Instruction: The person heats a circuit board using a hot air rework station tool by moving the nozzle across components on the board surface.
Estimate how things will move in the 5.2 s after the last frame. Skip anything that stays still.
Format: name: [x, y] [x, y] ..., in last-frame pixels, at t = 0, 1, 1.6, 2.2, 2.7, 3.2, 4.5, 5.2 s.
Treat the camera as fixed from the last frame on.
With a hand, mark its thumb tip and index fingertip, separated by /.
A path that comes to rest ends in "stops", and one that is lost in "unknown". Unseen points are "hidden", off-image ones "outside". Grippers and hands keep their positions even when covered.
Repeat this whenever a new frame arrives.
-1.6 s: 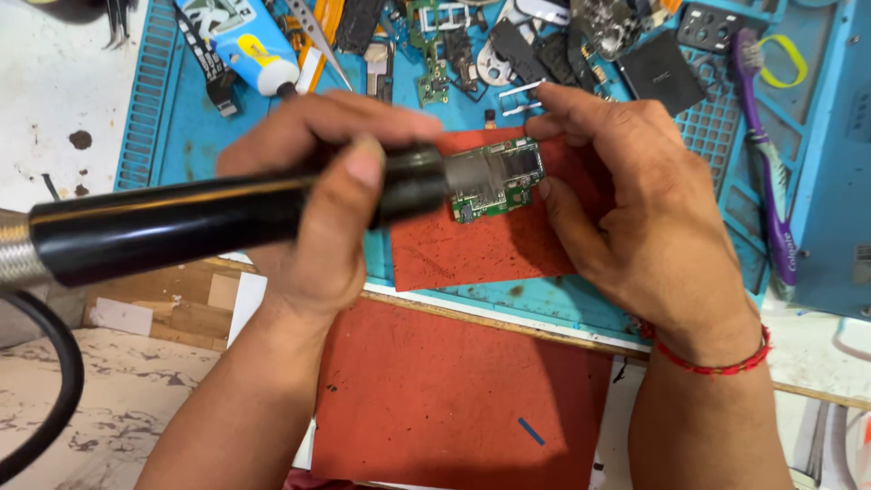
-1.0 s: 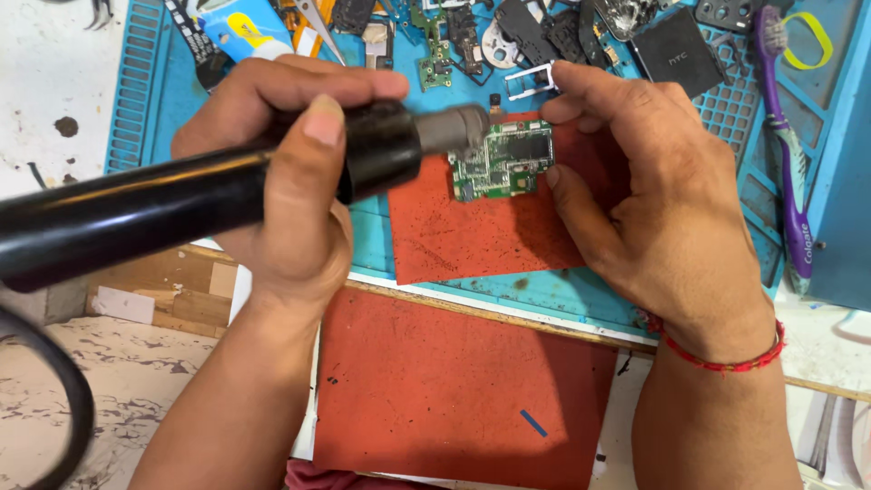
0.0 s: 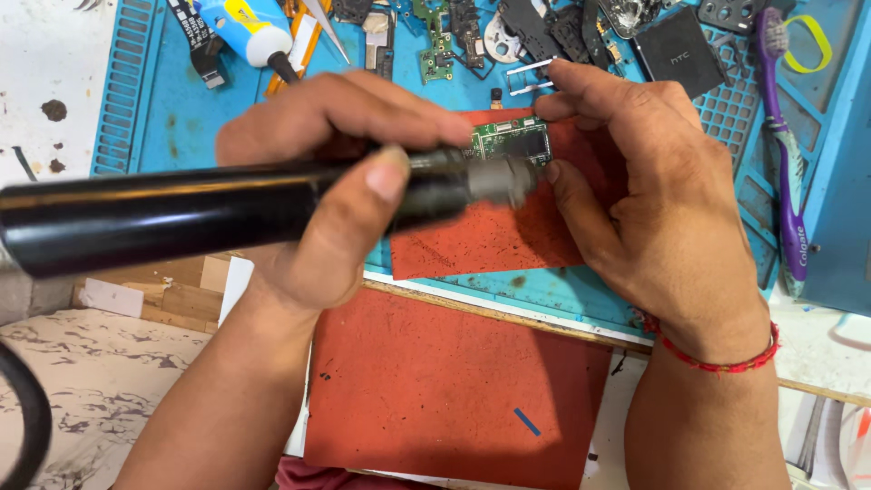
black hot air gun with metal nozzle: [259, 207] [246, 184] [237, 190] [255, 187] [259, 187] [253, 180] [277, 169] [271, 168]
left hand: [384, 146]/[404, 134] [361, 116]/[392, 119] [359, 132]/[388, 122] [376, 127]/[402, 133] [375, 120]/[399, 115] [366, 123]/[393, 128] [352, 101]/[378, 91] [341, 100]/[370, 95]
right hand: [559, 161]/[563, 75] [547, 187]/[552, 78] [564, 176]/[561, 76] [567, 170]/[560, 71] [565, 168]/[559, 71] [570, 174]/[568, 75] [563, 173]/[565, 65] [562, 175]/[565, 70]

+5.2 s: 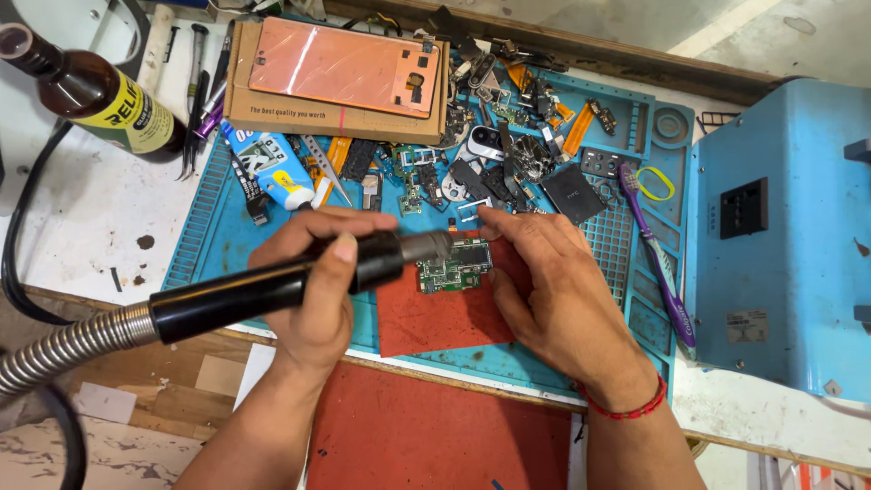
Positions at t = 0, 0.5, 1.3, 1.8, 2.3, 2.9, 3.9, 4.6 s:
black hot air gun with metal nozzle: [299, 282] [301, 285] [314, 303] [311, 299] [309, 297] [298, 282] [315, 293] [301, 298]
left hand: [345, 241]/[363, 233] [353, 246]/[370, 238] [367, 267]/[384, 259] [366, 264]/[383, 257] [371, 269]/[390, 259] [360, 253]/[381, 250] [380, 270]/[398, 261] [354, 259]/[378, 255]
right hand: [497, 276]/[486, 212] [501, 277]/[488, 211] [498, 275]/[485, 206] [498, 271]/[488, 208] [495, 272]/[485, 210] [496, 274]/[488, 211] [496, 276]/[486, 210] [488, 293]/[478, 220]

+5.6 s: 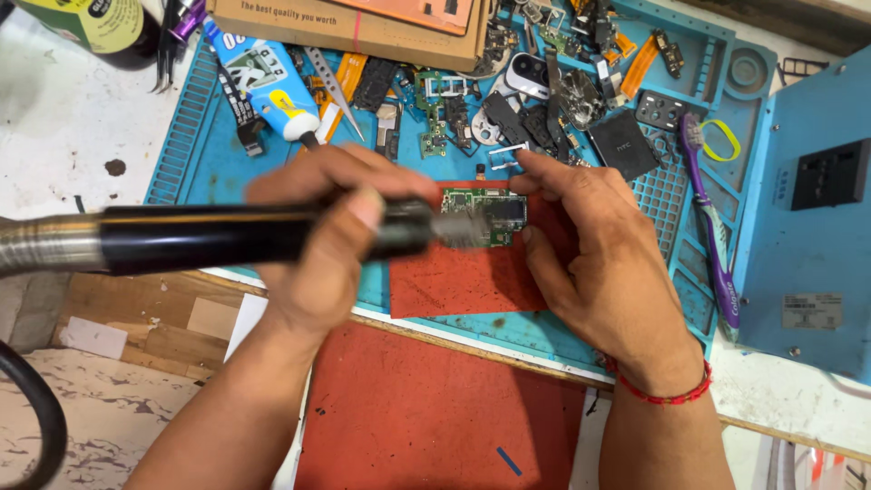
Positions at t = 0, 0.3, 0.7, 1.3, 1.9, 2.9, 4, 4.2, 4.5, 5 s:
black hot air gun with metal nozzle: [293, 233] [314, 243] [293, 237] [294, 243] [301, 238] [310, 247] [286, 220] [292, 227] [274, 213] [288, 220]
left hand: [372, 198]/[403, 203] [381, 207]/[405, 203] [369, 196]/[394, 196] [379, 204]/[403, 193] [384, 202]/[404, 198] [388, 209]/[406, 197] [373, 182]/[393, 176] [376, 185]/[399, 178] [358, 173]/[383, 177] [381, 185]/[400, 177]

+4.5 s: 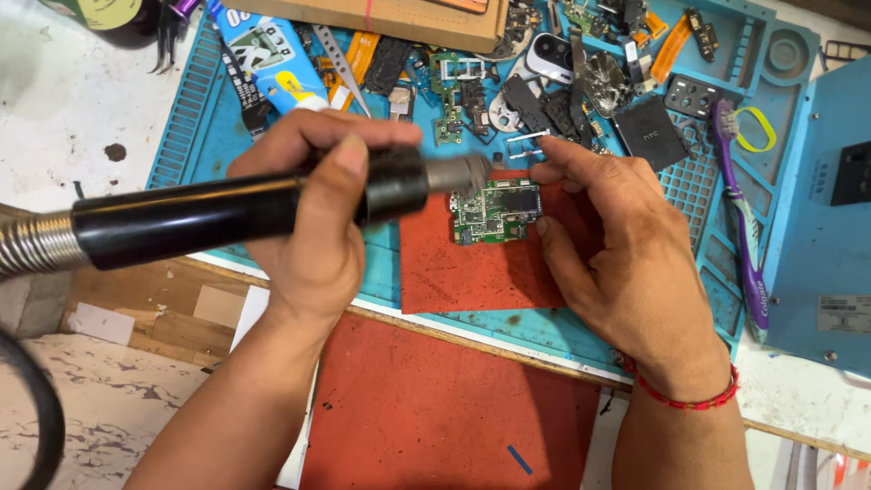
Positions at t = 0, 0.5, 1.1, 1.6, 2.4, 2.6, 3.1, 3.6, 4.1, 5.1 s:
black hot air gun with metal nozzle: [278, 206] [292, 213] [308, 228] [317, 234] [303, 230] [317, 240] [309, 233] [309, 228] [300, 223] [295, 210]
left hand: [369, 162]/[395, 167] [394, 175]/[413, 167] [400, 191]/[416, 189] [406, 193]/[423, 182] [397, 187]/[416, 179] [402, 196]/[421, 191] [395, 189]/[416, 188] [399, 187]/[415, 184] [391, 183]/[410, 187] [377, 170]/[403, 169]
right hand: [549, 227]/[552, 143] [548, 223]/[552, 144] [545, 225]/[548, 142] [551, 225]/[549, 144] [548, 223]/[547, 145] [551, 226]/[548, 144] [556, 219]/[564, 135] [556, 222]/[560, 138] [533, 256]/[540, 154] [558, 219]/[555, 141]

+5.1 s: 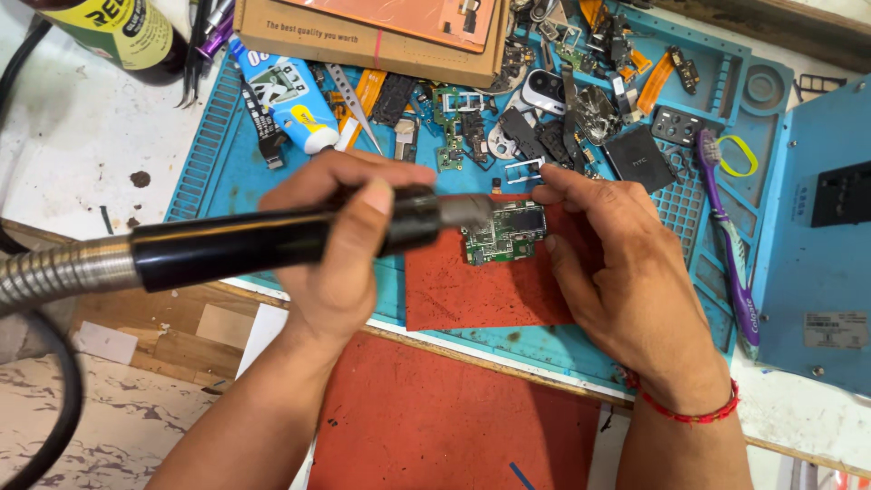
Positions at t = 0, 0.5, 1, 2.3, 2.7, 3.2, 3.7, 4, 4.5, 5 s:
black hot air gun with metal nozzle: [310, 235] [323, 240] [306, 235] [327, 261] [313, 246] [310, 248] [312, 243] [323, 251] [328, 265] [341, 264]
left hand: [386, 198]/[409, 196] [403, 208]/[420, 206] [385, 197]/[402, 196] [399, 218]/[417, 215] [390, 205]/[405, 204] [396, 207]/[409, 197] [396, 206]/[409, 197] [401, 217]/[418, 213] [401, 225]/[416, 211] [405, 225]/[422, 220]
right hand: [554, 240]/[549, 169] [551, 242]/[550, 168] [550, 243]/[548, 167] [539, 264]/[544, 173] [549, 247]/[551, 169] stops

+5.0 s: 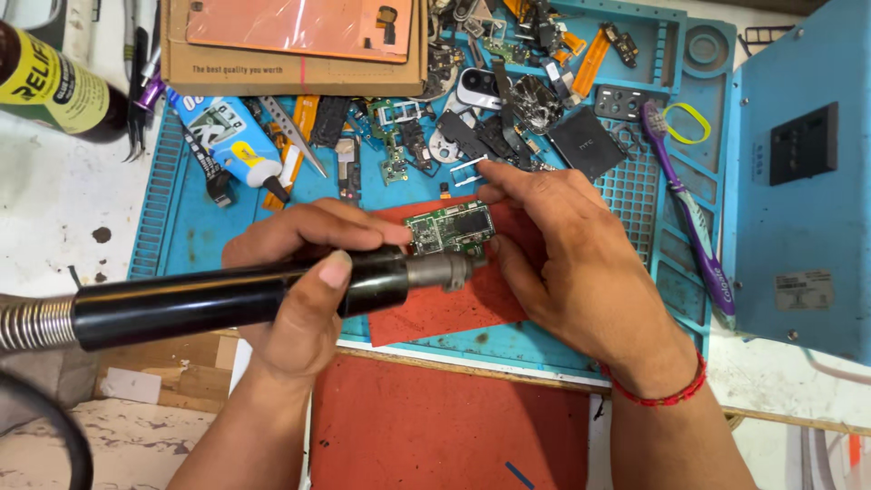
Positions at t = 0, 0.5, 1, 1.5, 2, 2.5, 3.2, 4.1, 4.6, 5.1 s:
black hot air gun with metal nozzle: [269, 295] [252, 302] [260, 303] [255, 299] [246, 296] [246, 297] [250, 303] [234, 283] [229, 282] [236, 295]
left hand: [327, 248]/[355, 238] [318, 249]/[346, 239] [323, 242]/[350, 233] [327, 248]/[350, 224] [319, 240]/[346, 232] [324, 239]/[348, 228] [326, 241]/[346, 231] [311, 229]/[337, 225] [314, 230]/[340, 226] [321, 243]/[343, 232]

